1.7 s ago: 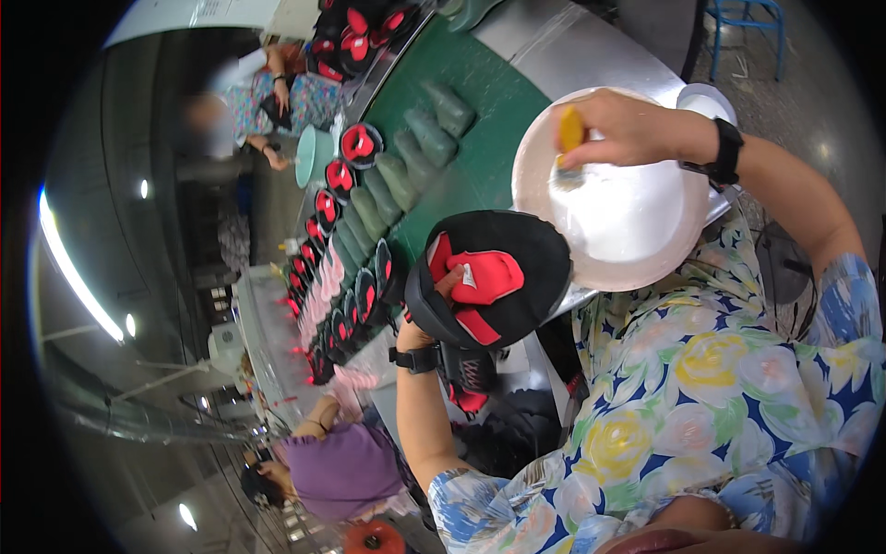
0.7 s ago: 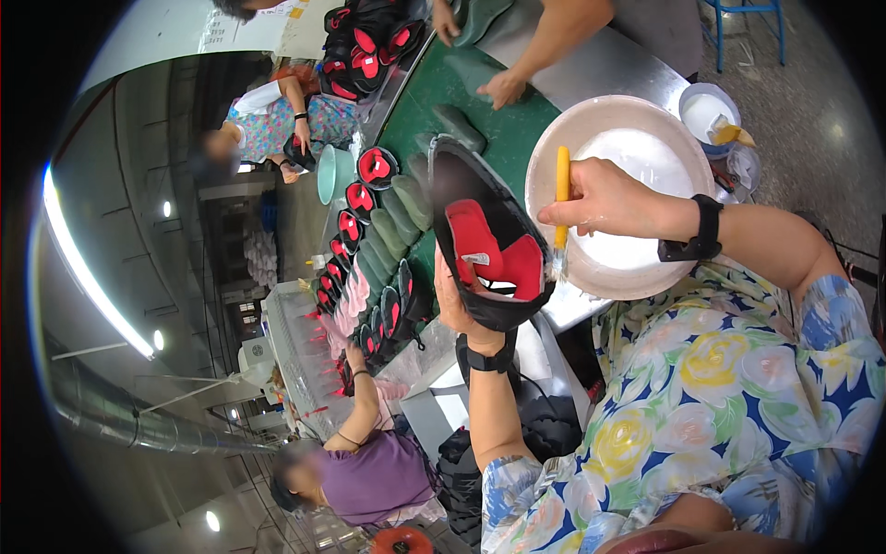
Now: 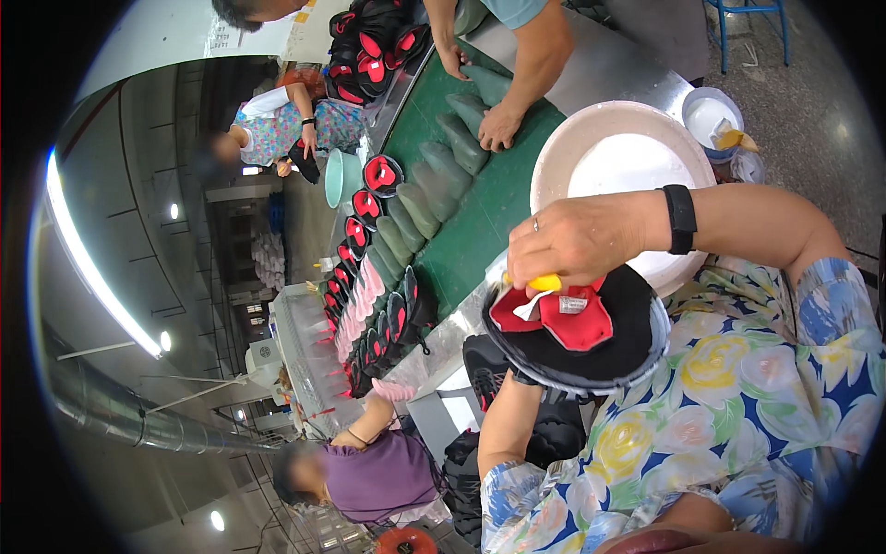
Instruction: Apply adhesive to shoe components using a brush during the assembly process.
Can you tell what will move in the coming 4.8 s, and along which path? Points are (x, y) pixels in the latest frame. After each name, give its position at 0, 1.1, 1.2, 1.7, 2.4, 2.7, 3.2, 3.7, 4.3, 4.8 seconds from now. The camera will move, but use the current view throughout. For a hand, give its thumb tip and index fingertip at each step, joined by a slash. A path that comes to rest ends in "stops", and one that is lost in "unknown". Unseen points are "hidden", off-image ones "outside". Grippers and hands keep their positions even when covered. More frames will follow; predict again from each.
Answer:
yellow-handled glue brush: (533, 283) (554, 205) (551, 205) (554, 194) (616, 187) (624, 187) (630, 212) (580, 231) (551, 183) (563, 184)
black shoe upper with red lining: (574, 319) (535, 296) (523, 296) (463, 264) (422, 291) (414, 293) stops
black shoe upper with red lining: (486, 371) (486, 371) (486, 371) (486, 371) (486, 371) (489, 368) (502, 344) (466, 323) (513, 278) (491, 256)
left hand: (552, 278)/(552, 267) (499, 285)/(486, 263) (492, 285)/(479, 264) (449, 273)/(446, 273) (426, 327)/(420, 318) (493, 399)/(487, 354) (518, 343)/(517, 322) (466, 335)/(442, 315) (468, 285)/(432, 260) (474, 264)/(428, 248)
right hand: (540, 293)/(534, 278) (548, 229)/(550, 204) (548, 226)/(552, 202) (555, 208)/(554, 192) (615, 185)/(615, 178) (627, 187)/(624, 180) (628, 223)/(634, 213) (587, 248)/(585, 232) (553, 205)/(558, 183) (550, 193)/(573, 187)

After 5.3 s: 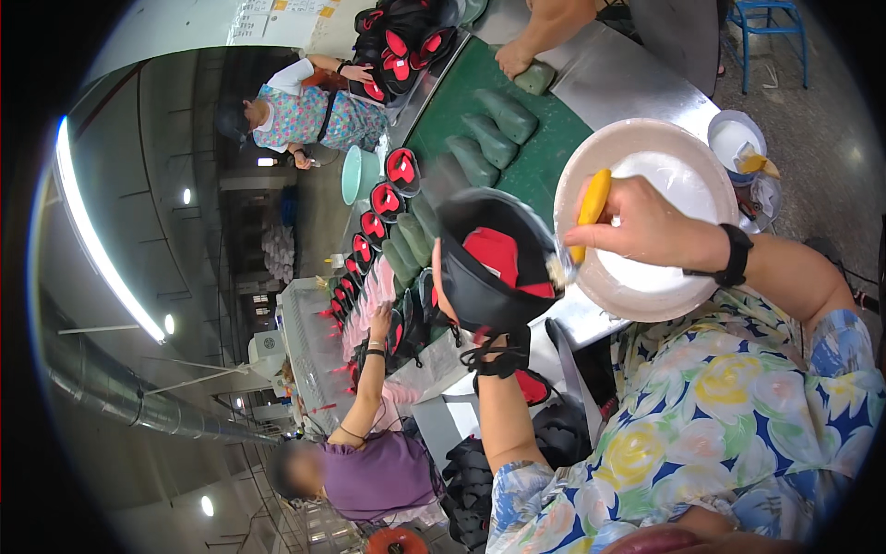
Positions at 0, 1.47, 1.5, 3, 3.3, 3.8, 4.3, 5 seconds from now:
yellow-handled glue brush: (584, 224) (589, 232) (579, 234) (650, 215) (671, 214) (646, 235) (615, 237) (633, 226)
black shoe upper with red lining: (496, 263) (553, 317) (553, 318) (446, 288) (432, 297) stops
black shoe upper with red lining: hidden hidden hidden (476, 403) (476, 403) (476, 338) (531, 331) (537, 328)
left hand: (483, 280)/(449, 269) (519, 331)/(510, 310) (520, 332)/(511, 311) (447, 321)/(440, 319) (433, 364)/(418, 359) (458, 372)/(451, 347) (546, 345)/(533, 312) (522, 301)/(518, 277)
right hand: (574, 238)/(585, 222) (593, 264)/(590, 245) (588, 264)/(585, 243) (645, 214)/(652, 203) (667, 211)/(669, 201) (641, 244)/(647, 229) (616, 251)/(618, 235) (643, 249)/(641, 232)

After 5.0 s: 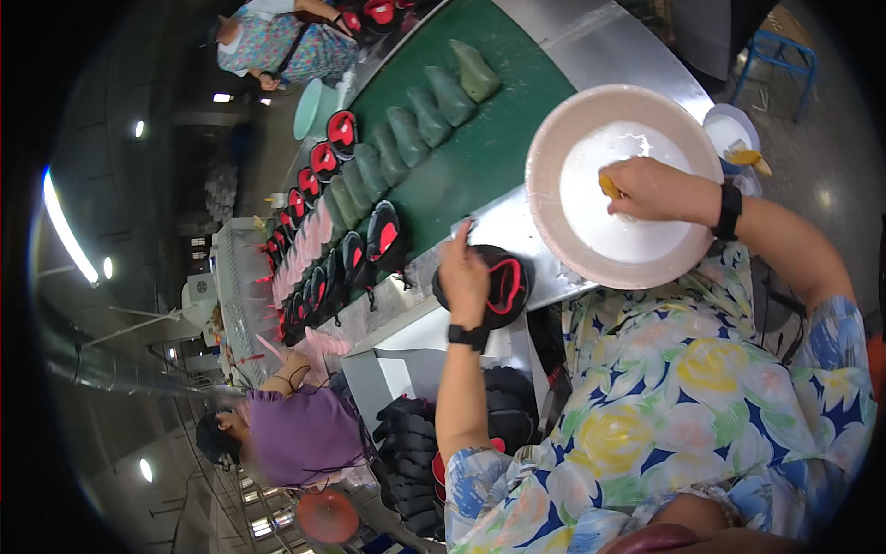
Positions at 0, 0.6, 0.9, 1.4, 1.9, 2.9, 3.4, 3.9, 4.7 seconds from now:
yellow-handled glue brush: (612, 191) (614, 148) (552, 124) (578, 123) (578, 178) (569, 170) (595, 183) (571, 224) (652, 150)
black shoe upper with red lining: (487, 285) (429, 273) (485, 239) (487, 204) (501, 191) hidden hidden (470, 244) (401, 213)
left hand: (473, 255)/(472, 228) (370, 269)/(381, 255) (394, 226)/(398, 209) (450, 222)/(423, 197) (476, 216)/(411, 197) unknown
right hand: (619, 217)/(619, 199) (615, 166)/(616, 149) (550, 147)/(555, 126) (566, 132)/(587, 126) (564, 182)/(577, 188) (567, 188)/(572, 163) (594, 205)/(594, 184) (575, 245)/(575, 227) (652, 144)/(652, 136)

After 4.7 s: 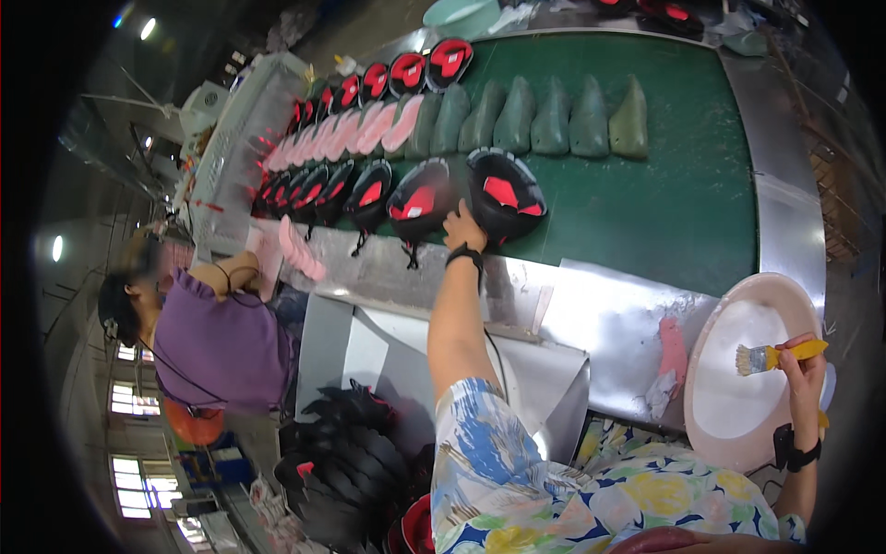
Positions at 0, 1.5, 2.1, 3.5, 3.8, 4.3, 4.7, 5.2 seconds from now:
yellow-handled glue brush: (781, 356) (784, 353) (767, 388) (698, 364) (771, 342) (800, 331) (769, 342) (801, 363)
black shoe upper with red lining: (505, 191) (455, 200) stops
left hand: (484, 228)/(461, 201) (377, 242)/(373, 236) (386, 388)/(356, 384) unknown
right hand: (785, 354)/(788, 347) (787, 352)/(788, 346) (771, 387)/(773, 380) (701, 379)/(702, 363) (761, 357)/(769, 346) (798, 337)/(796, 332) (774, 343)/(763, 338) (797, 373)/(798, 359)

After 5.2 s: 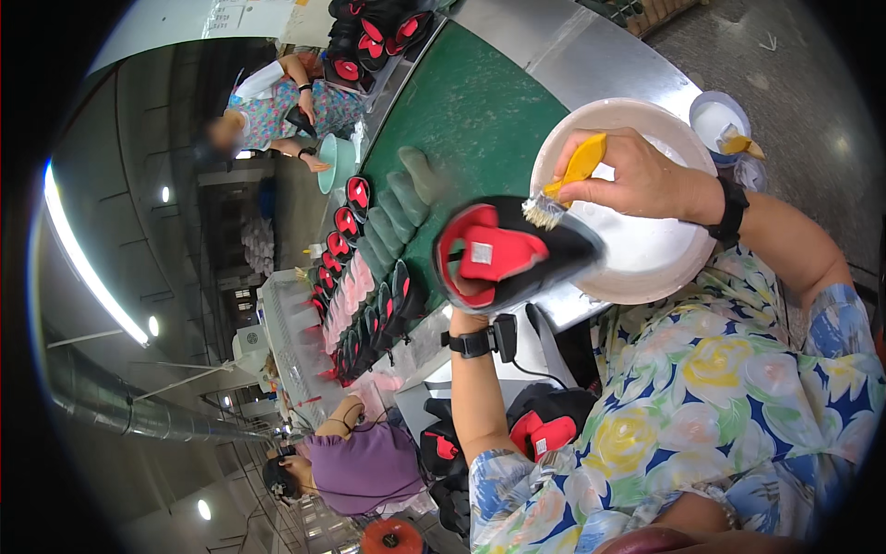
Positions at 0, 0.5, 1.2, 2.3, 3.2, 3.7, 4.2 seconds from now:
yellow-handled glue brush: (568, 179) (521, 232) (546, 207) (628, 181) (647, 171) (649, 210) (661, 206)
black shoe upper with red lining: hidden hidden (549, 283) (419, 280) (399, 289) stops
black shoe upper with red lining: (548, 422) (548, 422) (548, 422) (548, 422) (548, 422) (497, 399) (497, 333)
right hand: (562, 194)/(566, 179) (531, 247)/(524, 230) (552, 227)/(551, 203) (631, 181)/(629, 171) (647, 165)/(644, 157) (648, 210)/(645, 198) (663, 207)/(660, 196)

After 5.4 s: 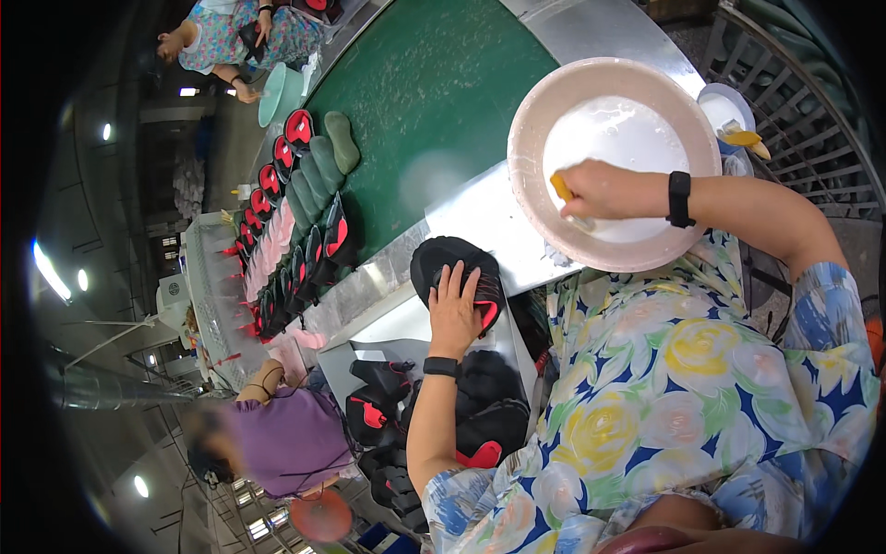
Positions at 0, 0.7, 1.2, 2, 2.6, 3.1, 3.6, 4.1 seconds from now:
yellow-handled glue brush: (568, 197) (549, 100) (587, 82) (576, 138) (594, 130) (536, 159) (555, 140) (563, 144)
black shoe upper with red lining: (457, 281) (487, 229) (495, 199) (476, 195) (480, 204) (566, 250) (540, 241) (509, 230)
left hand: (474, 306)/(467, 267) (442, 206)/(435, 179) (439, 198)/(426, 181) (422, 213)/(400, 204) (454, 214)/(451, 197) (543, 235)/(540, 208) (515, 230)/(512, 204) (466, 218)/(459, 201)
right hand: (570, 209)/(574, 190) (554, 122)/(556, 103) (578, 98)/(594, 82) (564, 138)/(576, 141) (586, 136)/(586, 123) (540, 190)/(536, 165) (559, 170)/(562, 145) (566, 170)/(565, 150)

